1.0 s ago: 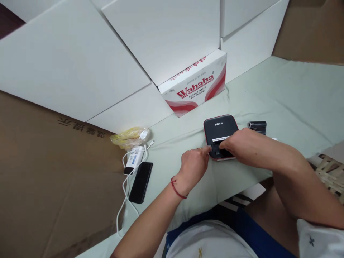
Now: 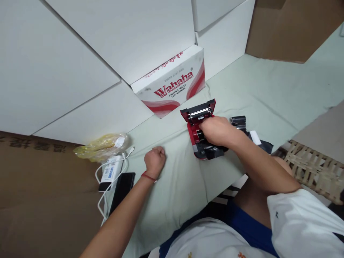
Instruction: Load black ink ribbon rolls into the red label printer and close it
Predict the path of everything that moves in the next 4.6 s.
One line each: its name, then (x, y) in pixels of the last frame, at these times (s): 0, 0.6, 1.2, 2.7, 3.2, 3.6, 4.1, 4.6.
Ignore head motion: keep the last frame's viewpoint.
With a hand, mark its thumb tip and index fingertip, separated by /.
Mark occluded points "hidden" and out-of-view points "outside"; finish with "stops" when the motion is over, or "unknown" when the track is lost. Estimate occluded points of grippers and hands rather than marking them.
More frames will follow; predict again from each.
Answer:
glossy black ribbon roll: (214, 129) (226, 127) stops
glossy black ribbon roll: (238, 121) (239, 127) (257, 135) (204, 132) (205, 135) hidden hidden hidden
left hand: (159, 155)/(163, 156) (161, 153)/(163, 155) (161, 153)/(164, 155) (161, 152)/(167, 152) (189, 121)/(194, 119) (190, 147)/(201, 139) (193, 146)/(187, 127) (197, 148)/(179, 125)

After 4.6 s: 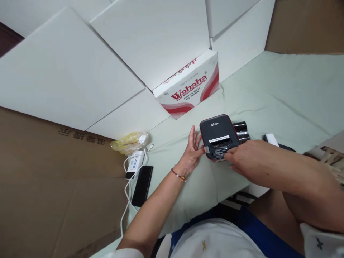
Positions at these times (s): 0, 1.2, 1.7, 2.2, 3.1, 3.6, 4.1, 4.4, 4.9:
glossy black ribbon roll: (240, 128) (240, 128) (238, 129) (220, 136) (216, 133) (217, 134) hidden hidden hidden
left hand: (209, 148)/(192, 126) (182, 156)/(186, 156) (182, 156)/(185, 156) (182, 156)/(187, 156) (182, 152)/(187, 151) (202, 122)/(208, 116) (205, 151)/(217, 142) (203, 141)/(208, 134) (193, 157)/(194, 157)
right hand: (235, 162)/(233, 164) (260, 122)/(256, 122) (243, 130)/(236, 129) (225, 136)/(218, 137) (228, 152)/(221, 151) (234, 171)/(221, 162) (231, 171)/(225, 168) (239, 157)/(232, 157) (263, 141)/(277, 142)

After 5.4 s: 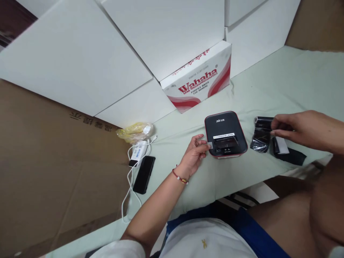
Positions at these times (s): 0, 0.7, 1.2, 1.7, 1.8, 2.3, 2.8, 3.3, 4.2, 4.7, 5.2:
glossy black ribbon roll: hidden (223, 133) (223, 133) (223, 133) (223, 133) (222, 132) (221, 132) (226, 130) (283, 118) stops
matte black and white ribbon roll: (281, 145) (281, 145) (268, 145) (250, 165) (235, 180) (208, 171) (194, 157) (192, 155) (224, 129) (220, 131) (219, 131)
left hand: (212, 148)/(204, 136) (211, 147)/(202, 136) (199, 157)/(197, 156) (209, 154)/(212, 150) (220, 167)/(227, 156) (200, 174)/(206, 151) (195, 155)/(193, 157) (193, 155)/(189, 156) (224, 131)/(219, 127) (225, 163)/(233, 155) (225, 163)/(232, 154)
right hand: (269, 132)/(270, 133) (267, 134)/(263, 138) (267, 149)/(273, 147) unknown

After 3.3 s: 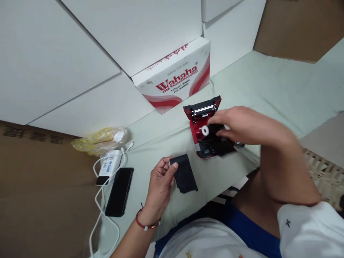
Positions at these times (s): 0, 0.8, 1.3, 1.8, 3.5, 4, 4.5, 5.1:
glossy black ribbon roll: (213, 130) (257, 118) stops
matte black and white ribbon roll: (180, 162) (212, 130) (207, 132) (206, 132) (209, 132) (226, 128) (242, 123) (231, 126)
left hand: (181, 162)/(175, 162) (213, 132)/(206, 128) (214, 165)/(221, 155) (215, 164)/(220, 154) (199, 147)/(189, 136) (164, 148)/(167, 149) stops
right hand: (221, 131)/(210, 130) (211, 133)/(202, 131) (209, 127)/(206, 128) (210, 112)/(206, 108) unknown

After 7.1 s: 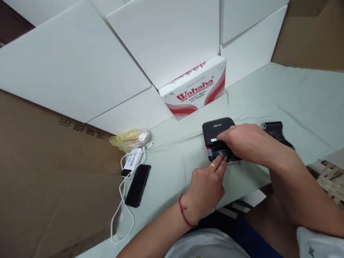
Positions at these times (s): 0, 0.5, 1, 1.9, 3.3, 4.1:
glossy black ribbon roll: hidden hidden hidden (223, 138) (259, 127) (259, 127)
matte black and white ribbon roll: (245, 133) (245, 133) (245, 133) hidden hidden (220, 136)
left hand: (216, 178)/(232, 160) (204, 150)/(202, 140) (211, 151)/(203, 134) (177, 146)/(180, 147) (178, 146)/(182, 148) (218, 164)/(229, 152)
right hand: (233, 140)/(224, 142) (237, 149)/(223, 149) (240, 160)/(229, 165) (234, 140)/(227, 139) unknown

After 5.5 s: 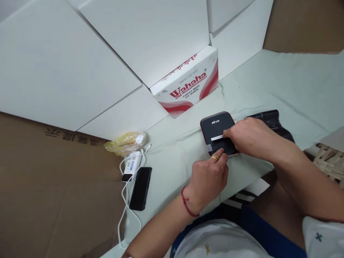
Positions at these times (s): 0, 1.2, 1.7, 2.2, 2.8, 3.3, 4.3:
matte black and white ribbon roll: hidden (220, 134) (235, 131) (248, 129) (244, 130) stops
left hand: (223, 163)/(229, 156) (202, 149)/(200, 144) (176, 156)/(179, 157) (174, 154)/(178, 155) (174, 154)/(178, 155) (175, 154)/(179, 155) (175, 152)/(181, 152)
right hand: (236, 137)/(228, 137) (222, 132)/(220, 136) unknown

